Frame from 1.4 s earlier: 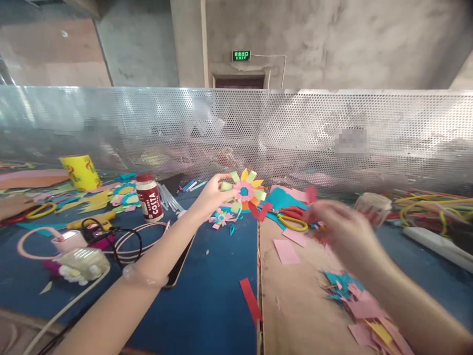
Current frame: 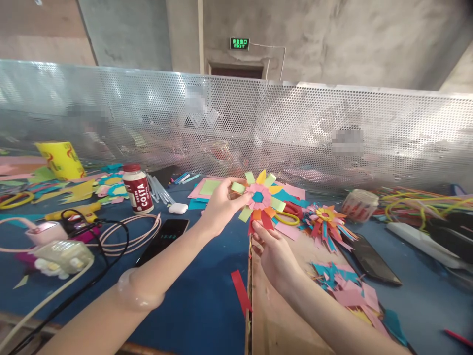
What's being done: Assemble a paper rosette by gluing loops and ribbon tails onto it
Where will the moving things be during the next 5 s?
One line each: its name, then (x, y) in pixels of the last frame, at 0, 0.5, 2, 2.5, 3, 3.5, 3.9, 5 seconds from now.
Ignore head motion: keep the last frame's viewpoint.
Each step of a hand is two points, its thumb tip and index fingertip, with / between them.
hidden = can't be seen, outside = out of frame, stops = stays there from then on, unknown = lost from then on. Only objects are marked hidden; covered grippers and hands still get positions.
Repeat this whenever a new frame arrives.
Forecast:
green and yellow paper rosette: (258, 197) (257, 198) (257, 199) (257, 200) (248, 197) (235, 223) (227, 241) (224, 242)
red paper ribbon strip: (255, 222) (254, 221) (253, 224) (252, 225) (238, 223) (220, 250) (212, 262) (213, 263)
left hand: (254, 193)/(246, 185) (253, 195)/(246, 186) (253, 196)/(246, 186) (253, 198)/(247, 187) (244, 192)/(240, 182) (236, 217)/(234, 211) (231, 232)/(225, 231) (210, 289)/(221, 273)
right hand: (256, 222)/(257, 233) (256, 223)/(254, 226) (255, 224)/(252, 223) (255, 225)/(252, 224) (253, 241)/(252, 227) (251, 223)/(248, 221) (243, 239)/(243, 227) (244, 255)/(221, 251)

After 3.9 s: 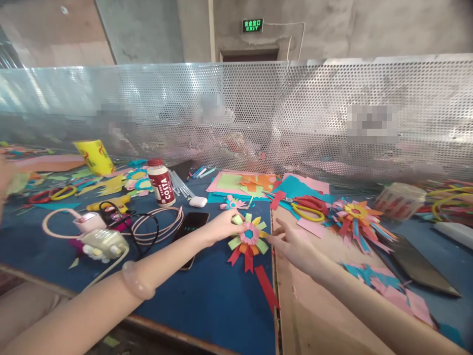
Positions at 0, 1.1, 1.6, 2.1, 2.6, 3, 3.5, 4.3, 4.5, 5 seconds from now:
green and yellow paper rosette: (249, 235) (245, 236) (245, 236) (245, 236) (245, 236) (245, 236) (247, 236) (253, 190) (238, 238) (258, 246)
red paper ribbon strip: (235, 255) (237, 257) (237, 257) (237, 257) (237, 257) (237, 257) (237, 257) (243, 236) (244, 230) (258, 228)
left hand: (253, 226)/(246, 225) (236, 282)/(245, 267) (237, 275)/(246, 261) (236, 274)/(245, 262) (236, 269)/(241, 251) (240, 265)/(243, 241) (240, 261)/(242, 243) (212, 215)/(216, 209) (216, 228)/(220, 223) (234, 242)/(241, 234)
right hand: (266, 234)/(265, 222) (267, 250)/(243, 245) (264, 251)/(244, 243) (264, 250)/(242, 242) (266, 253)/(241, 244) (266, 253)/(241, 243) (253, 235)/(247, 233) (263, 202)/(262, 204) (254, 243)/(251, 250) (275, 271)/(266, 260)

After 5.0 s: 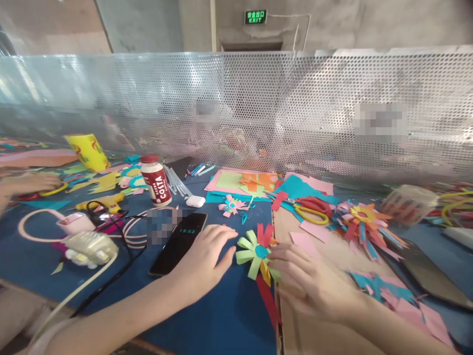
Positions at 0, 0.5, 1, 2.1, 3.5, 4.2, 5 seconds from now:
green and yellow paper rosette: (259, 252) (261, 251) (262, 251) (268, 211) stops
left hand: (233, 248)/(240, 239) (264, 281)/(261, 251) (263, 277)/(259, 247) (241, 261)/(248, 248) (240, 255)/(244, 247) (239, 250)/(240, 252) (244, 242)/(242, 247)
right hand: (278, 282)/(268, 269) (272, 249)/(257, 242) (271, 252)/(263, 236) (287, 204)/(284, 204) (282, 213)/(279, 211) (281, 212)/(278, 210) (284, 213)/(282, 212)

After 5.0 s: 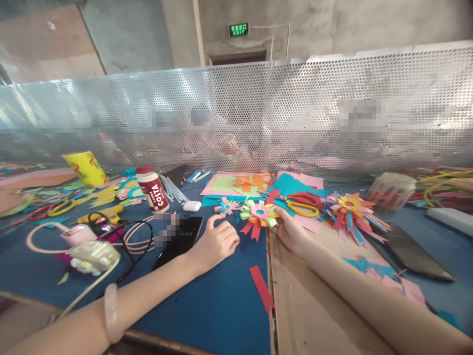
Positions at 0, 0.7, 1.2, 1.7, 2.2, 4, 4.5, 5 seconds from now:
green and yellow paper rosette: (259, 212) (259, 214) (260, 213) (259, 214) (258, 214) (249, 221) stops
red paper ribbon strip: (248, 228) (249, 230) (247, 229) (247, 228) (246, 227) (245, 240) stops
yellow hot glue gun: (102, 215) (102, 215) (102, 215) (102, 215) (102, 215) hidden hidden (344, 123)
left hand: (238, 239)/(237, 245) (245, 238)/(243, 243) (226, 261)/(222, 269) (219, 262)/(242, 250) (228, 287)/(239, 262) unknown
right hand: (275, 210)/(273, 209) (273, 210)/(272, 209) (273, 210)/(272, 209) (271, 211)/(270, 209) (272, 211)/(269, 208) (274, 208)/(266, 202) (278, 201)/(270, 195) (370, 215)/(287, 195)

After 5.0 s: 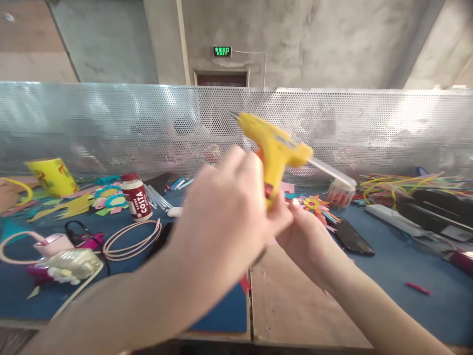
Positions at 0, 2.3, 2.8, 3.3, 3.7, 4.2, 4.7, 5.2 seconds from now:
yellow hot glue gun: (275, 150) hidden hidden (276, 272) (275, 272) (273, 270) (270, 266) (261, 262)
left hand: (275, 191)/(254, 193) (226, 306)/(236, 300) (221, 306)/(235, 297) (224, 302)/(235, 288) (226, 302)/(234, 288) (224, 304)/(234, 289) (226, 316)/(236, 302) (230, 312)/(236, 299)

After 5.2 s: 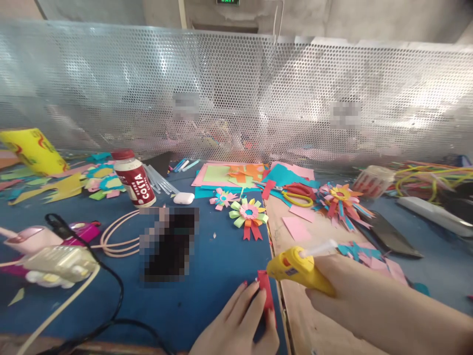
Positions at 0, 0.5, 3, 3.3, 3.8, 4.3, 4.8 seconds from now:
green and yellow paper rosette: (250, 213) (250, 213) (250, 213) (251, 212) (252, 204) (269, 199) (276, 207)
red paper ribbon strip: (247, 232) (247, 232) (247, 232) (247, 232) (247, 227) (270, 230) (275, 238)
red paper ribbon strip: (266, 294) (266, 294) (291, 269) (308, 245) (295, 218) (288, 221) (291, 231)
yellow hot glue gun: (297, 267) (284, 261) hidden (63, 220) stops
left hand: (261, 325)/(267, 309) outside/(273, 315) unknown
right hand: (312, 285)/(326, 295) (309, 285)/(318, 293) (300, 279)/(310, 292) (313, 245)/(320, 256) (303, 212)/(300, 224) (300, 219)/(294, 225) (297, 225)/(295, 228)

